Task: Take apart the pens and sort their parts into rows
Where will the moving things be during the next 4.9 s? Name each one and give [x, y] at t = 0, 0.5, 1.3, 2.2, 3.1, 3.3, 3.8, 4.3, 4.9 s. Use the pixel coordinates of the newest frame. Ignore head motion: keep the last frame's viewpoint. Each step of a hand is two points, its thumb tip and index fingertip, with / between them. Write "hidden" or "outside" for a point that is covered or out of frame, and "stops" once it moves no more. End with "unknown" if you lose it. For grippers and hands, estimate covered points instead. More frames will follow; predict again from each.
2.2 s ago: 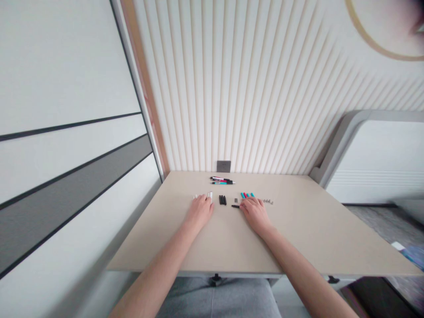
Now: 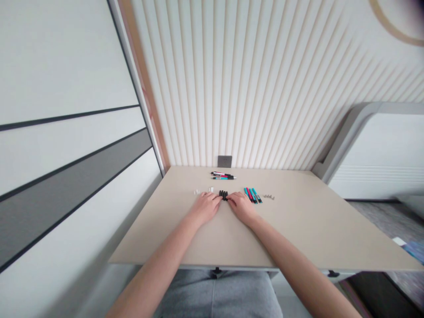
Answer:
white pen barrel with black clip: [219, 174] [219, 174] [218, 173] [224, 195] [226, 197] stops
black pen grip section: [229, 175] [229, 175] [228, 174] [237, 195] [239, 197] stops
right hand: [230, 200]/[226, 200] [234, 193]/[230, 192] [231, 174]/[229, 175] [241, 197]/[238, 198] [244, 197]/[241, 200] [242, 198]/[240, 199] [243, 196]/[243, 206] [239, 200]/[236, 203] [238, 202]/[235, 199]

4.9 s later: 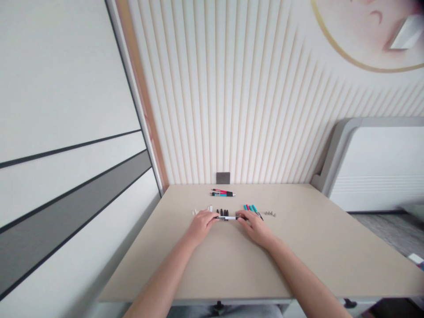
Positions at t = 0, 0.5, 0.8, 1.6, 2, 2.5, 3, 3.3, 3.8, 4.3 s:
white pen barrel with black clip: [226, 217] [225, 219] [225, 218] [211, 204] [212, 204] [213, 205] [213, 205] [213, 205] [213, 204] [210, 201]
black pen grip section: [238, 217] [241, 220] [242, 219] [245, 226] [244, 226] [244, 222] [244, 225] [244, 232] [242, 230] [243, 236]
white ink refill: hidden hidden hidden [232, 219] [232, 216] [232, 214] [235, 206] [235, 206] [236, 203] [238, 203]
left hand: [218, 219]/[221, 217] [218, 220]/[221, 218] [217, 220]/[220, 218] [205, 208]/[207, 206] [206, 209]/[208, 207] [207, 209]/[209, 208] [207, 209]/[209, 208] [207, 209]/[209, 208] [207, 209]/[209, 208] [205, 207]/[206, 206]
right hand: [239, 221]/[236, 217] [238, 223]/[235, 219] [239, 220]/[236, 223] [240, 223]/[237, 226] [239, 222]/[237, 225] [237, 218]/[235, 221] [237, 210]/[235, 215] [236, 211]/[233, 214] [239, 207]/[235, 211] [239, 209]/[239, 212]

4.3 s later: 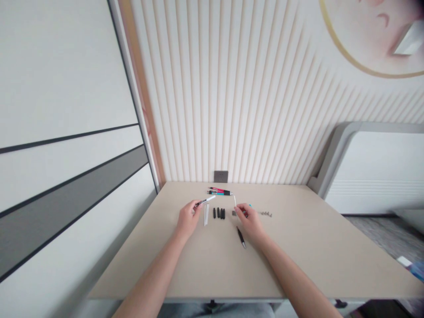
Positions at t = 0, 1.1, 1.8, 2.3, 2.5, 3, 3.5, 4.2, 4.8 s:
white pen barrel with black clip: [207, 200] [202, 198] [203, 199] [203, 200] [210, 204] [219, 219] [219, 219] [219, 216] [215, 209]
white ink refill: [235, 202] [209, 216] [208, 210] [208, 210] [209, 214] stops
left hand: [202, 205]/[203, 204] [197, 204]/[198, 204] [197, 205]/[198, 206] [199, 205]/[200, 206] [205, 208]/[207, 207] [214, 218]/[215, 218] [213, 217]/[213, 217] [212, 216]/[214, 214] [210, 214]/[211, 215]
right hand: [237, 208]/[235, 211] [214, 217]/[210, 218] [204, 222]/[206, 224] [205, 222]/[207, 222] [222, 212]/[220, 207] [226, 225]/[224, 225] [225, 226]/[227, 231] [229, 221]/[227, 225] [230, 218]/[225, 219]

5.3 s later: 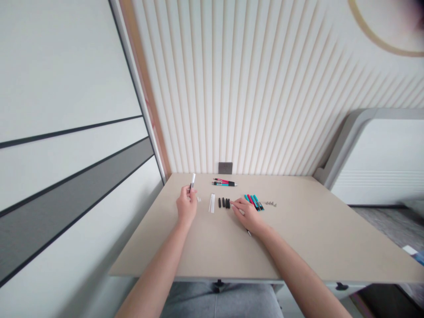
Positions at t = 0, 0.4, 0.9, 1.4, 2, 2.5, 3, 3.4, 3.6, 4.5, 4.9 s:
white pen barrel with black clip: [192, 183] [193, 184] [190, 184] [193, 184] [219, 195] [249, 200] [246, 200] stops
black pen grip section: [248, 231] [248, 231] [248, 231] [248, 231] [248, 231] [248, 231] [248, 231] [248, 231] [248, 231] [241, 220] [239, 216]
left hand: [193, 190]/[193, 188] [193, 190]/[193, 190] [193, 190]/[193, 190] [199, 190]/[199, 190] [218, 201]/[219, 204] [213, 201]/[214, 205] [213, 201]/[214, 206] [212, 201]/[213, 206] [213, 201]/[213, 206] [213, 202]/[214, 206] [217, 204]/[217, 209]
right hand: [234, 207]/[227, 204] [229, 206]/[224, 206] [200, 206]/[199, 203] [202, 199]/[200, 195] [234, 201]/[229, 198] [250, 202]/[249, 202] [250, 206]/[250, 209] [251, 207]/[248, 206] [251, 208]/[248, 205] [244, 218]/[236, 213] [239, 206]/[236, 206]

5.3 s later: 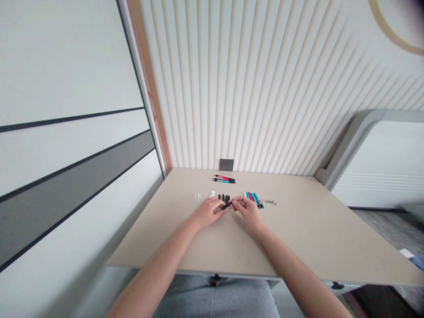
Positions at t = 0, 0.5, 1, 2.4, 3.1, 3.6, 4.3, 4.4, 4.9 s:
black pen grip section: [227, 205] [219, 203] [220, 203] [228, 208] [232, 205] [235, 208] [232, 199] stops
left hand: [227, 211]/[227, 208] [221, 205]/[223, 204] [222, 206]/[223, 204] [224, 207]/[224, 208] [223, 206]/[220, 214] [221, 203]/[221, 206] [223, 206]/[224, 207] stops
right hand: [234, 201]/[232, 201] [247, 199]/[243, 199] [244, 202]/[241, 202] [232, 208]/[229, 211] [233, 209]/[230, 206] [240, 207]/[234, 207] [234, 201]/[229, 196] [233, 200]/[228, 194] [229, 205]/[225, 202]

